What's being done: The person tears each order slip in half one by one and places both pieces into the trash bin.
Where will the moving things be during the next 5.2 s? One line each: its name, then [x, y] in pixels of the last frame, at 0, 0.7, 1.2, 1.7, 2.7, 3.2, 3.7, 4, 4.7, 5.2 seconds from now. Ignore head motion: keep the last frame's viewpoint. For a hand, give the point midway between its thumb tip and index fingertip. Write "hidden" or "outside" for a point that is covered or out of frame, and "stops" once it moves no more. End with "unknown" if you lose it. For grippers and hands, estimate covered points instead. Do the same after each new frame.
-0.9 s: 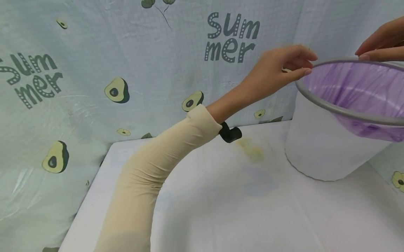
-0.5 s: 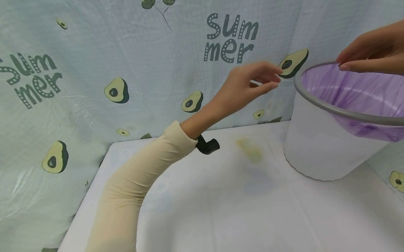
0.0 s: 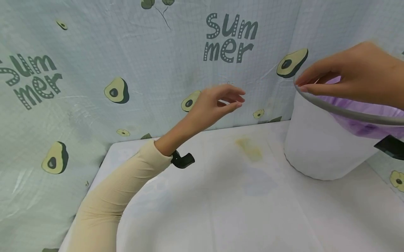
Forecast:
white lined order slip: hidden [146, 164] [146, 164] [146, 164] [146, 164] [146, 164] [146, 164] [146, 164] [152, 165] [171, 168]
left hand: [241, 100] [217, 126] [210, 143] [203, 155] [186, 165] [171, 167] [162, 171] [151, 172] [155, 174] [167, 180]
right hand: [299, 91] [272, 125] [264, 140] [256, 149] [242, 156] [235, 162] [226, 169] [221, 171] [204, 176] [184, 174]

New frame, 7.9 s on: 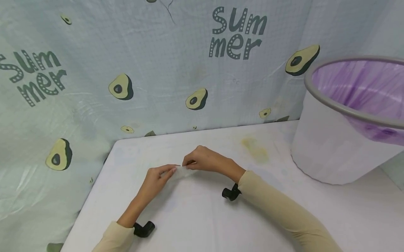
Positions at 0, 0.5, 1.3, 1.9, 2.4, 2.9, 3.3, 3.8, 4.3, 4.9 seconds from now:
white lined order slip: [182, 172] [184, 171] [189, 170] [188, 169] [190, 166] [193, 163] [193, 163] [195, 161] [198, 159] [201, 156]
left hand: [175, 169] [177, 165] [180, 164] [180, 163] [183, 159] [185, 157] [186, 156] [189, 153] [192, 150] [195, 148]
right hand: [183, 168] [185, 165] [189, 161] [186, 162] [188, 159] [189, 156] [189, 156] [192, 153] [195, 150] [198, 148]

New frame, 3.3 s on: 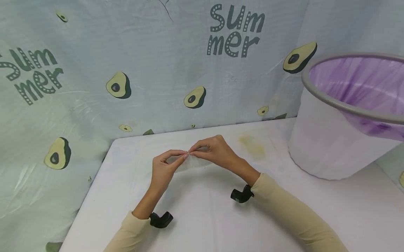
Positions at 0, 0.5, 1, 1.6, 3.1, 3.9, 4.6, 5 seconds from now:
white lined order slip: [191, 162] [194, 159] [196, 157] [200, 154] [215, 146] [234, 137] [259, 121] [267, 119]
left hand: [185, 155] [187, 151] [191, 149] [193, 146] [208, 137] [228, 126] [252, 111] [261, 109]
right hand: [188, 154] [190, 151] [194, 149] [196, 146] [213, 137] [233, 125] [260, 109] [271, 107]

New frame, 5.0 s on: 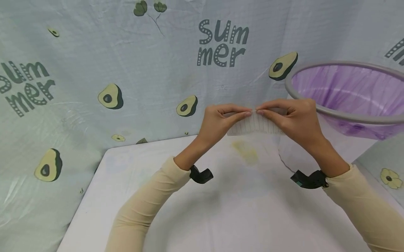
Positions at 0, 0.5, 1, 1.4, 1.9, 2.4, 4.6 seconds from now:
white lined order slip: [254, 122] [256, 117] [258, 116] [257, 113] [260, 104] [267, 94] hidden
left hand: [248, 114] [250, 107] [250, 104] [250, 100] [252, 92] [258, 81] unknown
right hand: [257, 111] [261, 107] [263, 103] [262, 99] [265, 91] [273, 80] unknown

